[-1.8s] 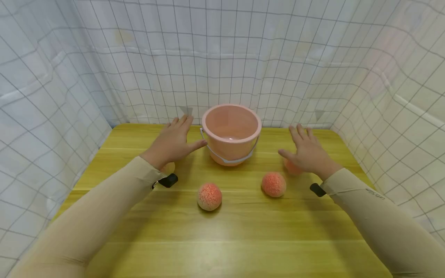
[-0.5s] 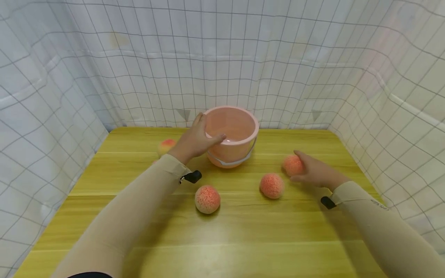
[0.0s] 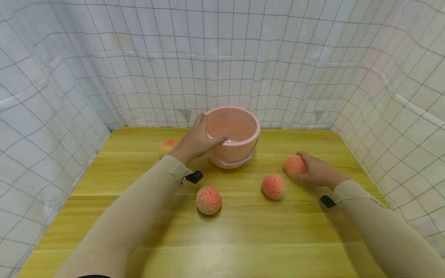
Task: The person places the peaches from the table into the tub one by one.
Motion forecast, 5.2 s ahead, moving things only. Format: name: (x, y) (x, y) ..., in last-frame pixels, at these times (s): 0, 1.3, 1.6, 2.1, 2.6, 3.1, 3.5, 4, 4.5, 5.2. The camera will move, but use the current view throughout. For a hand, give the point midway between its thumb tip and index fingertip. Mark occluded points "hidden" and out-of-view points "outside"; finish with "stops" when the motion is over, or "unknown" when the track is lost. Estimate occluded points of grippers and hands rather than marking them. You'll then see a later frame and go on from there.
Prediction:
pink-orange peach: (295, 166) (294, 153) (289, 143) (280, 130) (263, 121) (250, 118) (246, 118) (242, 118) (240, 118) hidden
right hand: (286, 166) (283, 155) (278, 144) (267, 131) (250, 124) (239, 121) (235, 120) (230, 120) (229, 120) (233, 116)

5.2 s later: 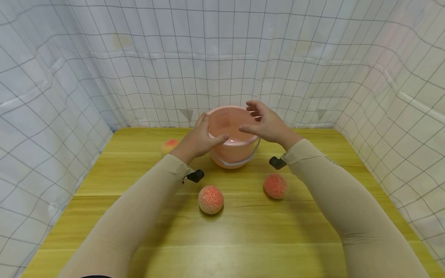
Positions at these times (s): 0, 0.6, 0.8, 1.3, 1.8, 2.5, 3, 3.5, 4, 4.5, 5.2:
right hand: (235, 116) (239, 117) (243, 119) (254, 129) (262, 146) (266, 172) (267, 183) stops

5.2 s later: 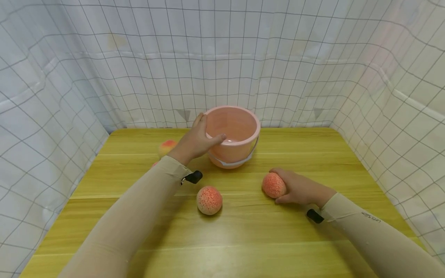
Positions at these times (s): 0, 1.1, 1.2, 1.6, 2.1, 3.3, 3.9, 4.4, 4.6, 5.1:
pink-orange peach: (274, 185) (272, 175) (272, 173) (271, 163) (270, 149) (254, 122) (245, 116) (239, 115) stops
right hand: (264, 186) (263, 176) (263, 173) (261, 164) (259, 152) (243, 124) (234, 118) (228, 116) (227, 116) unknown

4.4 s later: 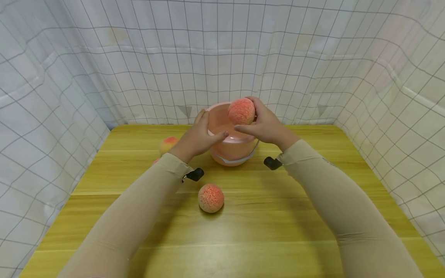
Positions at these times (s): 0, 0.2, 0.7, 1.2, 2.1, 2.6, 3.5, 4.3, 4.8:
pink-orange peach: (241, 112) (240, 112) (239, 112) (238, 112) (223, 137) stops

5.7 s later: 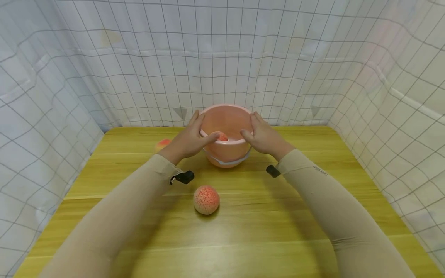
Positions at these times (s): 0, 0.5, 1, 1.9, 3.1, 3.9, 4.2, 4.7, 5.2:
left hand: (207, 122) (198, 131) (201, 155) (205, 191) (206, 196) (206, 200) (206, 200) (205, 200) (204, 194)

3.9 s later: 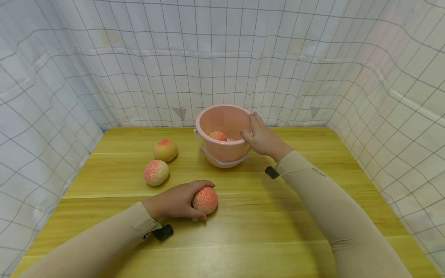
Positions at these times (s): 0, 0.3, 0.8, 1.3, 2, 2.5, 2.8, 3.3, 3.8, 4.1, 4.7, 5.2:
speckled pink-yellow peach: (205, 200) (206, 201) (206, 200) (205, 194) (204, 181) (204, 165) (206, 154) (203, 136) (206, 121) (210, 118) (215, 118) (216, 119)
left hand: (205, 200) (205, 200) (204, 200) (203, 194) (204, 181) (204, 164) (206, 153) (202, 135) (205, 119) (208, 115) (213, 114) (215, 115)

